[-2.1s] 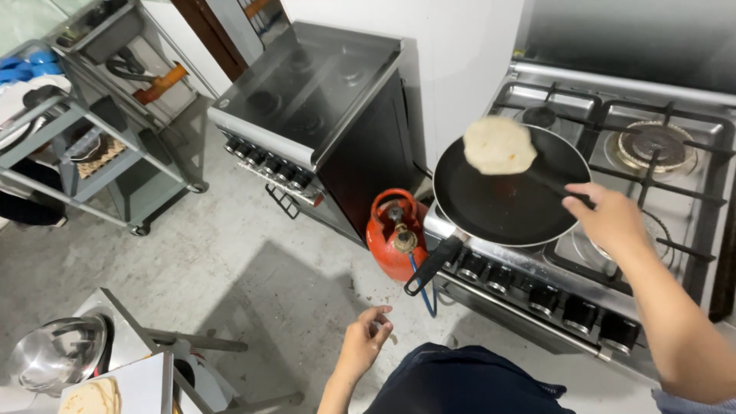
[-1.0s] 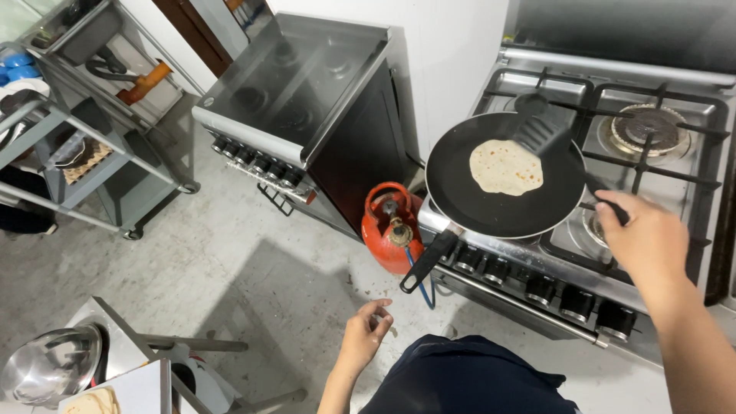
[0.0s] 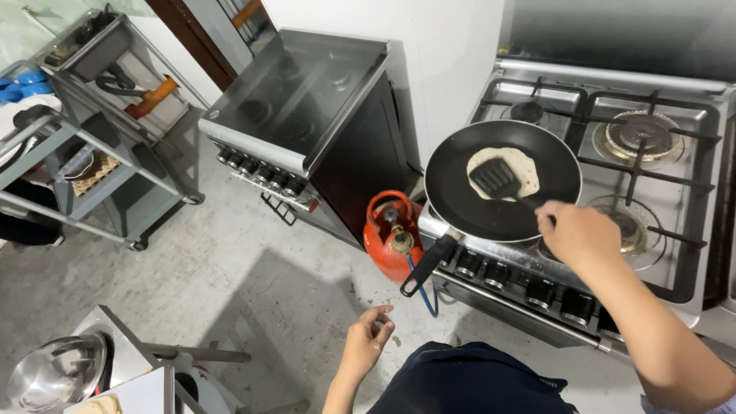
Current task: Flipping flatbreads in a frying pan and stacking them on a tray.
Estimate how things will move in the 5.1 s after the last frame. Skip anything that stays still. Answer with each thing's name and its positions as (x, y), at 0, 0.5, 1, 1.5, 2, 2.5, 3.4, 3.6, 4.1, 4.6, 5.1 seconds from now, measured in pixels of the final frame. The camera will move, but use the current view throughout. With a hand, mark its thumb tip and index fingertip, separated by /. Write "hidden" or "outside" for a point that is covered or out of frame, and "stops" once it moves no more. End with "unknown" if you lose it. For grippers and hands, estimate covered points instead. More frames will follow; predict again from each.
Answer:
black slotted spatula: (520, 199) (529, 199) (548, 182) (529, 188) (528, 190) (530, 170) (522, 191) (522, 192) (538, 184) (532, 192) (531, 183)
right hand: (544, 221)/(540, 216) (564, 221)/(562, 214) (583, 205)/(584, 197) (560, 193)/(566, 191) (547, 193)/(552, 191) (562, 180)/(564, 180) (548, 194)/(549, 197) (544, 197)/(548, 201) (572, 194)/(580, 192) (561, 201)/(567, 203) (563, 189)/(564, 187)

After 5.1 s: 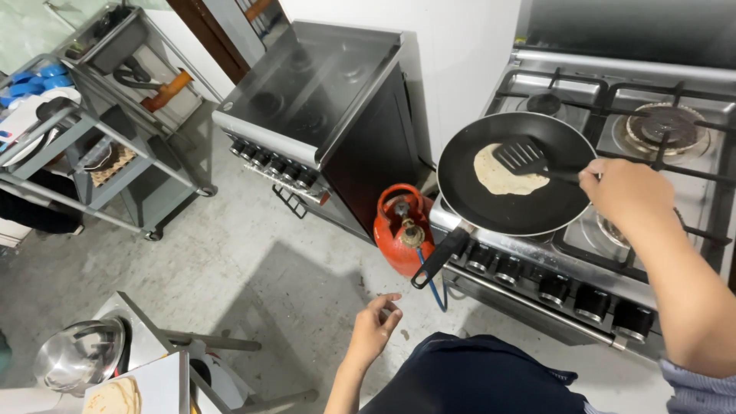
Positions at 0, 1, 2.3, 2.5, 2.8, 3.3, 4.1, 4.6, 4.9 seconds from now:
black slotted spatula: (551, 174) (529, 183) (599, 161) (609, 159) (582, 193) (523, 178) (587, 145) (555, 167) (552, 175)
browned cooked flatbread: (511, 169) (511, 169) (511, 169) (511, 169) (511, 169) (482, 166) (507, 177) stops
right hand: (584, 179)/(585, 177) (549, 187)/(558, 194) (627, 173)/(636, 171) (637, 172)/(647, 171) (625, 186)/(638, 182) (551, 191)/(555, 177) (620, 194)/(623, 183) (586, 190)/(589, 177) (580, 187)/(587, 178)

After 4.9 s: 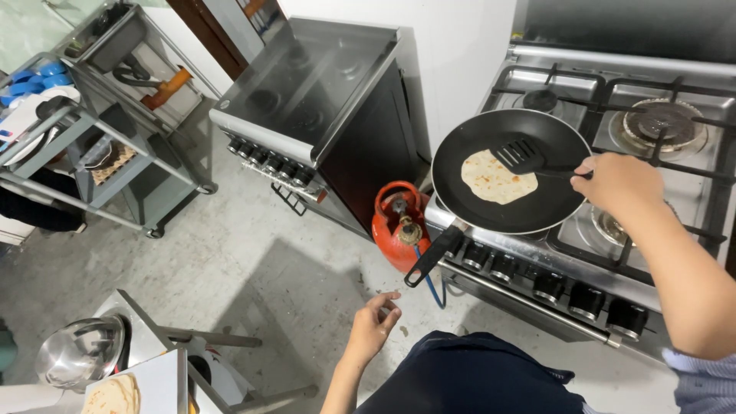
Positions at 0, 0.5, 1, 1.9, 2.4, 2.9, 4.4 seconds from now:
black slotted spatula: (549, 171) (548, 170) (548, 169) (526, 192) (635, 136) (682, 128) (608, 176)
left hand: (399, 312)/(397, 297) (399, 311)/(398, 295) (399, 311)/(398, 295) (399, 312)/(398, 296) (403, 310)/(403, 294) (412, 310)/(412, 294) (302, 360)/(305, 342)
right hand: (576, 184)/(583, 175) (578, 181)/(584, 178) (578, 182)/(584, 177) (557, 205)/(558, 199) (711, 192)/(693, 192) outside (657, 243)/(645, 243)

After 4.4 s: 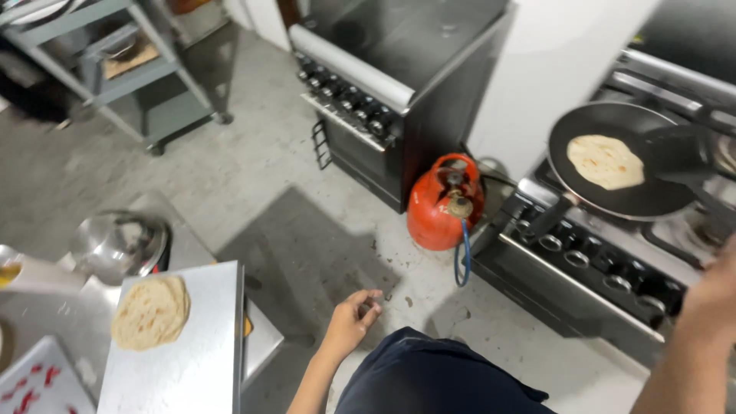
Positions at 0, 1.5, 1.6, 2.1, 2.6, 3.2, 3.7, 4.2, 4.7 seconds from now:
black slotted spatula: (701, 193) (627, 187) (624, 179) (632, 158) (581, 147) (339, 238) (249, 281) (279, 291) (211, 351)
browned cooked flatbread: (605, 162) (589, 146) (593, 143) (608, 123) (535, 116) (274, 245) (198, 300) (177, 319) (177, 319)
left hand: (377, 310)/(379, 293) (410, 307)/(409, 292) (415, 306)/(413, 291) (431, 306)/(426, 293) (433, 310)/(428, 295) (344, 388)/(334, 374) outside outside outside
right hand: (735, 257)/(722, 256) (680, 206)/(679, 198) (668, 199)/(666, 191) (661, 184)/(674, 174) (628, 179)/(632, 173) (379, 241)/(376, 223) (280, 278)/(278, 263) (303, 286)/(301, 269) (260, 340)/(249, 329)

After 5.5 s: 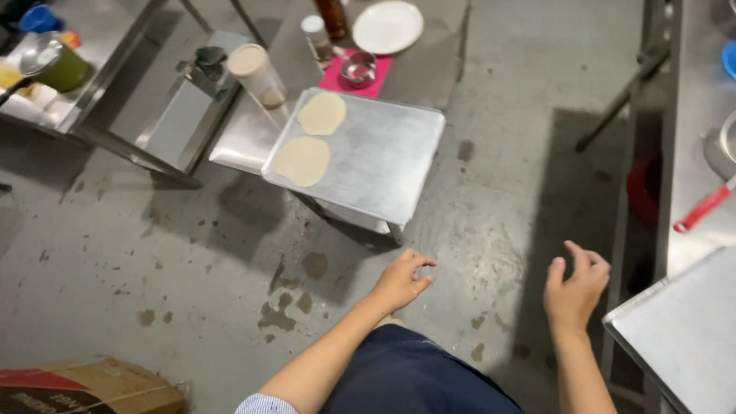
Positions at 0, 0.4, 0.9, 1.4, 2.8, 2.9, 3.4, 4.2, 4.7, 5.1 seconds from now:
raw flatbread dough round: (302, 161) (302, 161) (302, 161) (356, 137) (481, 193) (515, 246) outside outside outside outside
left hand: (430, 282)/(435, 267) (299, 166)/(295, 154) (329, 108)/(327, 98) (342, 115)/(337, 107) (491, 170)/(489, 179) (534, 230)/(524, 238) outside outside outside unknown
right hand: (558, 263)/(568, 247) (413, 168)/(413, 157) (364, 118)/(363, 111) (362, 111)/(364, 108) (492, 212)/(491, 194) (516, 273)/(514, 260) outside outside outside outside

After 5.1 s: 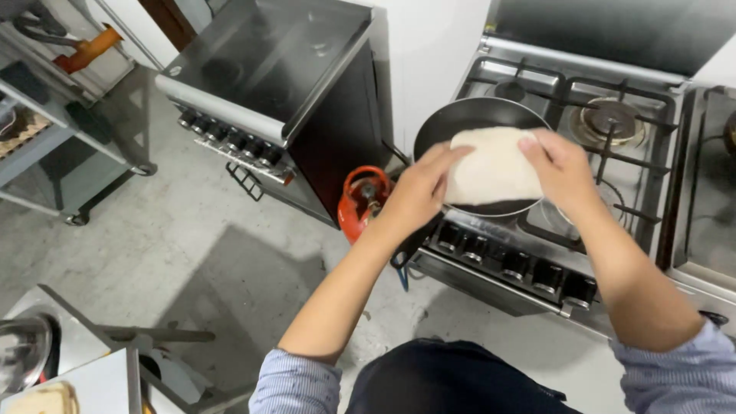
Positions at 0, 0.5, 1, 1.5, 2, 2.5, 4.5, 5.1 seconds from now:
raw flatbread dough round: (493, 166) (484, 171) (479, 183) (484, 187) (490, 191) (485, 184) hidden hidden
left hand: (442, 182)/(469, 152) (446, 162)/(471, 142) (451, 163)/(462, 151) (452, 181)/(454, 182) (480, 172)/(491, 165) (473, 167)/(489, 157) (282, 341)/(269, 315) outside/(150, 408)
right hand: (521, 147)/(517, 147) (505, 148)/(503, 149) (507, 153)/(508, 144) (531, 165)/(521, 161) (526, 173)/(516, 166) (518, 168)/(509, 156) unknown

